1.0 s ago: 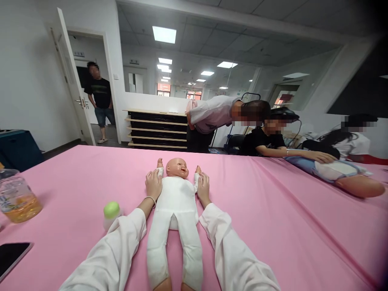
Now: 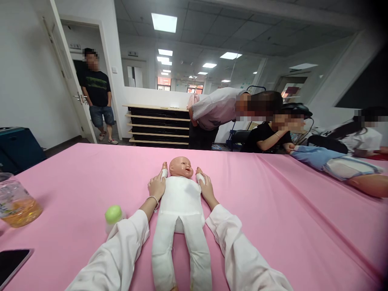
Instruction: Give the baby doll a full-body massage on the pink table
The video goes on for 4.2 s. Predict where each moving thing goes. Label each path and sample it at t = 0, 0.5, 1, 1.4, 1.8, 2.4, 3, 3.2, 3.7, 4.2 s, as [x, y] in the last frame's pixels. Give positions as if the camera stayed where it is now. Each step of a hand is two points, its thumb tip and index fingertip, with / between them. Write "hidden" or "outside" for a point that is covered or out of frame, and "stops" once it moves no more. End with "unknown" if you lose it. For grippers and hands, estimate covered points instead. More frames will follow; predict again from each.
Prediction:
left hand: [163, 178]/[163, 171] [163, 178]/[163, 171] [164, 176]/[154, 166] [160, 186]/[154, 179] [151, 211]/[154, 203] [154, 190]/[146, 183] [158, 178]/[158, 172] stops
right hand: [200, 177]/[199, 171] [200, 178]/[208, 171] [202, 180]/[214, 170] [202, 195]/[215, 180] [206, 206]/[207, 206] [211, 187]/[216, 178] [203, 176]/[202, 171] [201, 177]/[200, 171] [199, 176]/[199, 170] [199, 177]/[203, 169]

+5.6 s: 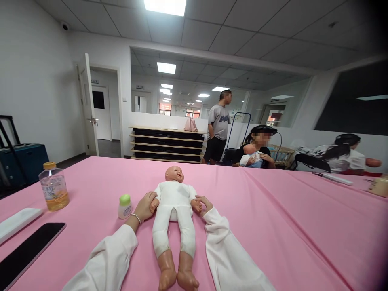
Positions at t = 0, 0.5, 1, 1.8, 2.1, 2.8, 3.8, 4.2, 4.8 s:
left hand: [152, 206]/[158, 197] [151, 206]/[157, 197] [157, 196]/[156, 187] [160, 181]/[160, 177] [160, 181]/[160, 178] [160, 181]/[159, 178] [160, 182]/[153, 172] [158, 198]/[157, 190] [153, 203]/[156, 193]

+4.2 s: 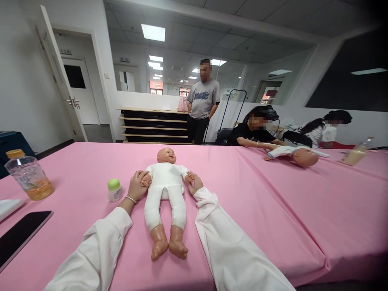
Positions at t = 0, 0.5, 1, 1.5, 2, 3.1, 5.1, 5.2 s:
left hand: [150, 181]/[148, 172] [145, 186]/[147, 176] [150, 163]/[151, 164] [151, 163]/[151, 159] [151, 164]/[152, 162] [151, 164]/[150, 158] [145, 189]/[142, 177] [146, 184]/[140, 174]
right hand: [188, 183]/[187, 174] [187, 182]/[187, 179] [189, 163]/[191, 163] [182, 160]/[183, 155] [184, 162]/[185, 160] [186, 163]/[184, 163] [184, 185]/[187, 177] [185, 183]/[189, 173]

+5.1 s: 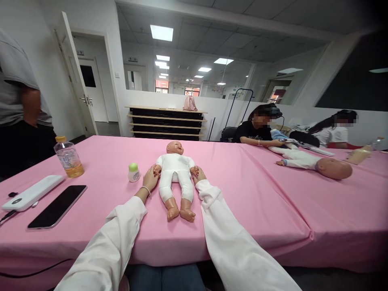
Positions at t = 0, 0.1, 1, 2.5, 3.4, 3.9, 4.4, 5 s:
left hand: [159, 173]/[156, 164] [159, 169]/[155, 161] [162, 154]/[164, 153] [161, 154]/[151, 148] [160, 173]/[157, 170] [158, 157]/[153, 156] [162, 150]/[162, 148] [163, 152]/[164, 150]
right hand: [192, 172]/[194, 166] [193, 170]/[197, 163] [191, 154]/[190, 152] [192, 157]/[203, 151] [192, 175]/[192, 170] [196, 159]/[200, 157] [194, 152]/[193, 151] [189, 153]/[189, 151]

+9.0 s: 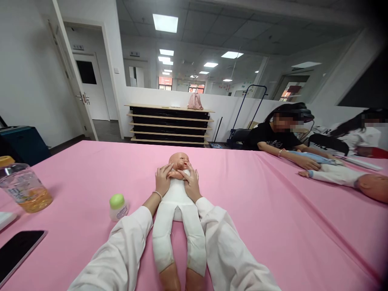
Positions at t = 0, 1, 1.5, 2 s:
right hand: [186, 177]/[178, 170] [208, 176]/[220, 173] [215, 180]/[225, 180] [214, 180]/[225, 180]

